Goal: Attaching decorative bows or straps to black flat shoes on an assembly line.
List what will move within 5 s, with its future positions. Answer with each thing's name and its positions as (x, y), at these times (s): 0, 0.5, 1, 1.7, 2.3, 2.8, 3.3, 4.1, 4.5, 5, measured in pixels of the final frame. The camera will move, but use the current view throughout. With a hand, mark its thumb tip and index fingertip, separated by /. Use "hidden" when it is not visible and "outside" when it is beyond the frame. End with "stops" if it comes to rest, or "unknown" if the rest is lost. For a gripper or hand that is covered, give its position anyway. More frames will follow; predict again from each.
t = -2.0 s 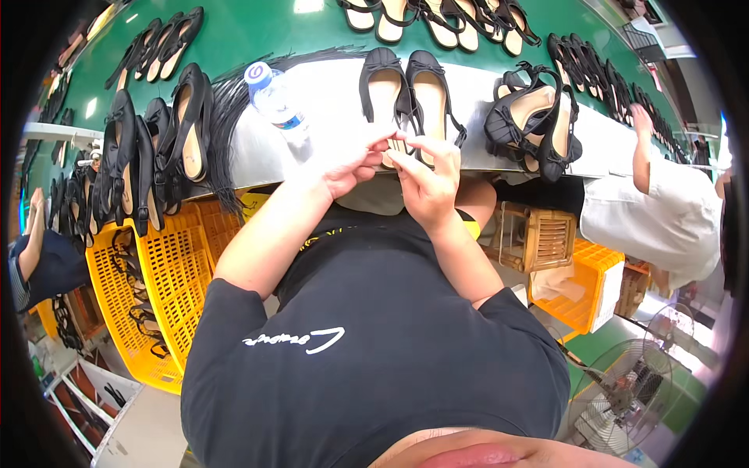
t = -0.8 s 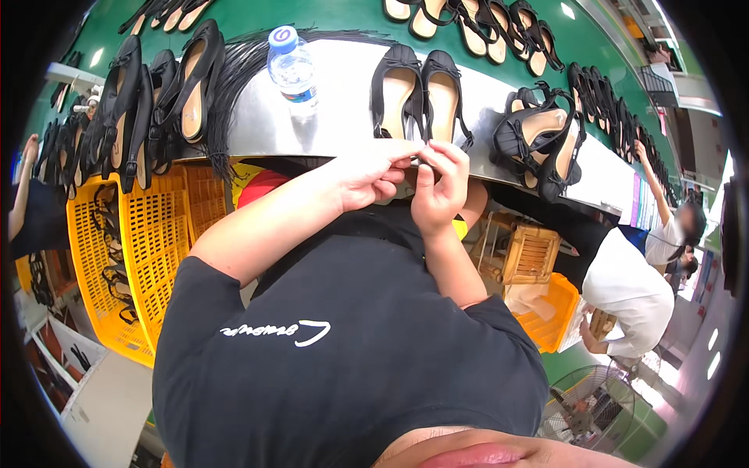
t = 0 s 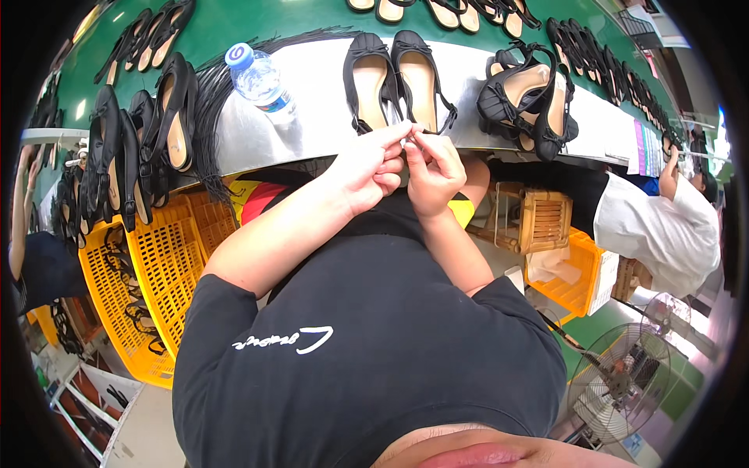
left hand: (404, 123)/(416, 130) (405, 126)/(413, 140) (378, 112)/(377, 118) (371, 108)/(372, 108) (377, 107)/(371, 103) (389, 104)/(385, 98) (385, 103)/(384, 96) (387, 114)/(384, 126) (389, 112)/(388, 126) (381, 111)/(381, 117)
right hand: (403, 144)/(413, 135) (403, 148)/(408, 141) (395, 120)/(399, 116) (376, 102)/(375, 101) (384, 104)/(384, 100) (395, 92)/(391, 91) (394, 96)/(391, 93) (389, 126)/(399, 121) (389, 134)/(397, 126) (393, 104)/(396, 99)

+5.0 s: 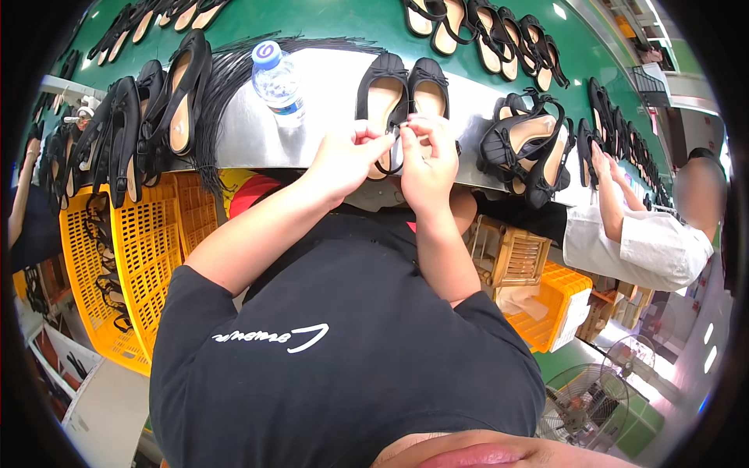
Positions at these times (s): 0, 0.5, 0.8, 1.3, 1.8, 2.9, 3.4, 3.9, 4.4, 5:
black slingback flat with bow: (383, 105) (383, 105) (383, 105) (383, 105) (383, 105) (387, 83) (384, 113) outside outside outside
black slingback flat with bow: (428, 103) (428, 103) (428, 103) (428, 103) (428, 103) (427, 111) (429, 123) outside outside outside
black slingback flat with bow: (190, 12) (190, 12) (190, 12) (190, 12) (190, 12) (190, 12) (190, 12) (190, 12) (190, 12) outside
black slingback flat with bow: (211, 11) (211, 11) (211, 11) (211, 11) (211, 11) (211, 11) (211, 11) (211, 11) (211, 11) outside
left hand: (391, 136)/(388, 141) (376, 130)/(376, 124) (379, 129)/(379, 121) (384, 123)/(384, 117) (388, 122)/(390, 117) (414, 131)/(408, 124) (361, 134)/(367, 118) (354, 124)/(362, 124) outside outside
right hand: (403, 131)/(407, 127) (387, 126)/(386, 123) (390, 124)/(391, 119) (400, 124)/(394, 130) (396, 132)/(400, 124) (427, 139)/(430, 133) (400, 99)/(416, 105) outside (442, 131)/(443, 125) (428, 118)/(429, 117)

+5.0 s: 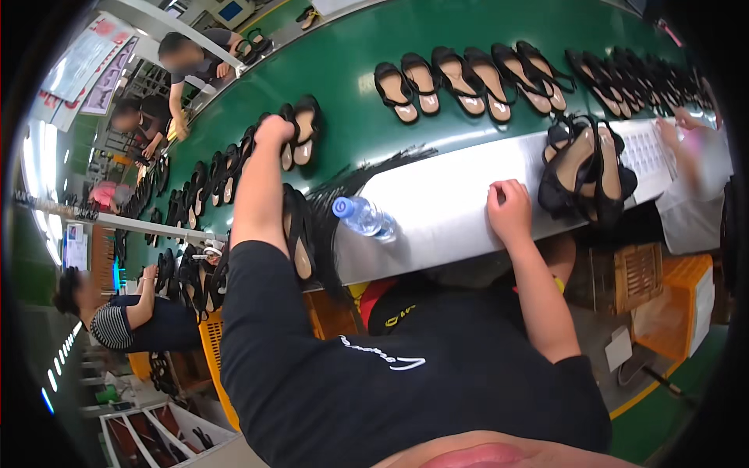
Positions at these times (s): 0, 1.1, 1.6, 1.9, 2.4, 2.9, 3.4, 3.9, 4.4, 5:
black slingback flat with bow: (286, 136) (341, 303) (409, 272) (434, 224) (433, 196) (430, 192) (418, 184) (427, 198) stops
black slingback flat with bow: (305, 129) (356, 334) (437, 296) (471, 240) (470, 196) (466, 197) stops
left hand: (290, 125)/(283, 126) (336, 338)/(324, 345) (412, 294)/(389, 300) (448, 236)/(436, 244) (456, 196)/(435, 175) (442, 198)/(446, 181) (448, 199)/(444, 188) (446, 199)/(442, 188) (439, 195)/(435, 169) (436, 196)/(438, 172)
right hand: (496, 191)/(496, 189) (420, 145)/(419, 140) (551, 113)/(528, 99) (680, 331)/(673, 330) (527, 264)/(517, 251) (462, 189)/(461, 184) (463, 193)/(460, 186) (464, 193)/(464, 190) (459, 193)/(460, 186) (458, 193)/(457, 186)

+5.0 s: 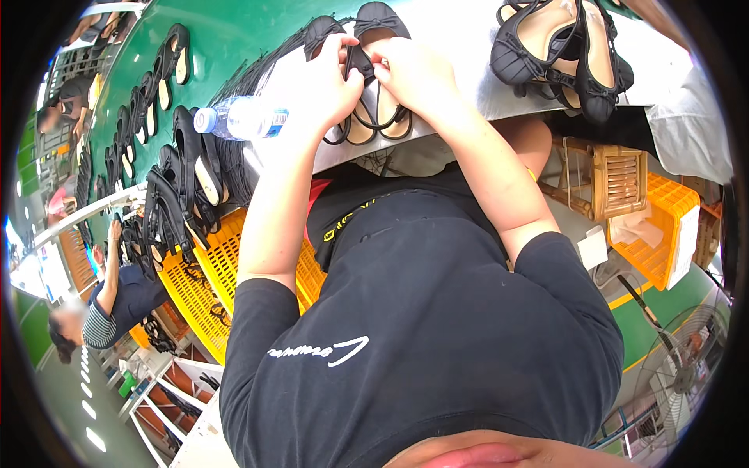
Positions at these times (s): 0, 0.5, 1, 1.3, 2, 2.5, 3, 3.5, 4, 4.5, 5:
left hand: (350, 73)/(348, 45) (351, 74)/(350, 49) (354, 74)/(350, 49) (357, 70)/(356, 52) (369, 64)/(363, 58) (368, 66)/(362, 60) (368, 65)/(362, 61) (365, 66)/(360, 60) stops
right hand: (377, 65)/(376, 57) (376, 65)/(375, 58) (374, 71)/(376, 66) (370, 70)/(374, 65) (379, 59)/(376, 52) (385, 51)/(388, 41) (379, 50)/(382, 43) (383, 49)/(386, 43) (381, 60)/(382, 52) (378, 57)/(378, 53) (373, 63)/(370, 59)

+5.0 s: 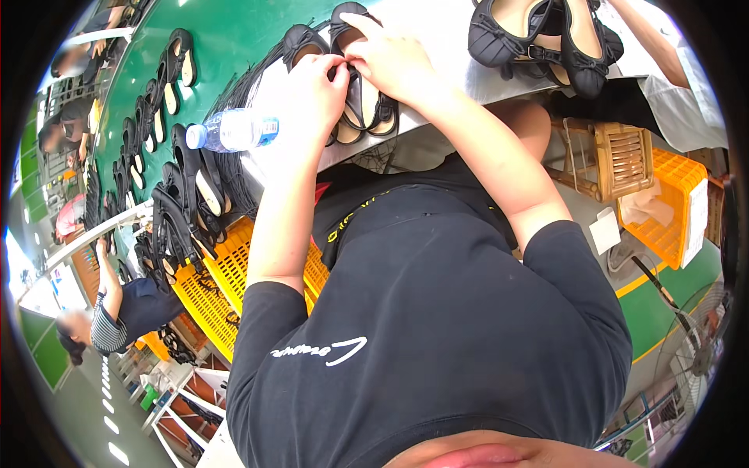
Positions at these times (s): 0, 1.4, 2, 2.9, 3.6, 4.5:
black slingback flat with bow: (321, 80) (316, 84) (316, 84) (341, 75) (346, 77) (348, 79)
black slingback flat with bow: (365, 69) (363, 68) (363, 68) (376, 64) (383, 63) (367, 71)
thin black cord: hidden (384, 84) (367, 69) (346, 51) (341, 50) (335, 43)
left hand: (345, 66)/(341, 60) (333, 146)/(329, 146) (340, 160)/(331, 158) (348, 61)/(347, 58) (335, 54)/(338, 52) (340, 56)/(338, 49)
right hand: (356, 63)/(353, 59) (444, 115)/(441, 126) (552, 60)/(541, 68) (356, 53)/(348, 45) (346, 53)/(350, 45) (327, 39)/(318, 30)

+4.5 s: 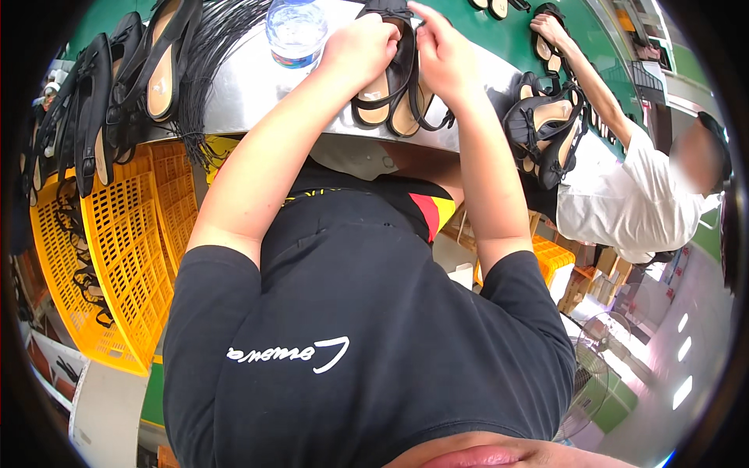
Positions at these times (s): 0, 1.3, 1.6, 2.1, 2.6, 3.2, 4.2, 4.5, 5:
thin black cord: (407, 33) (396, 42) (395, 39) (395, 42) (395, 42) (417, 28) (400, 40) stops
right hand: (418, 28)/(413, 14) (404, 42)/(406, 40) (403, 40)/(405, 38) (404, 40)/(412, 38) (404, 42)/(407, 40) (446, 18)/(445, 13) (414, 41)/(415, 41) (406, 43)/(405, 41) (404, 44)/(402, 40)

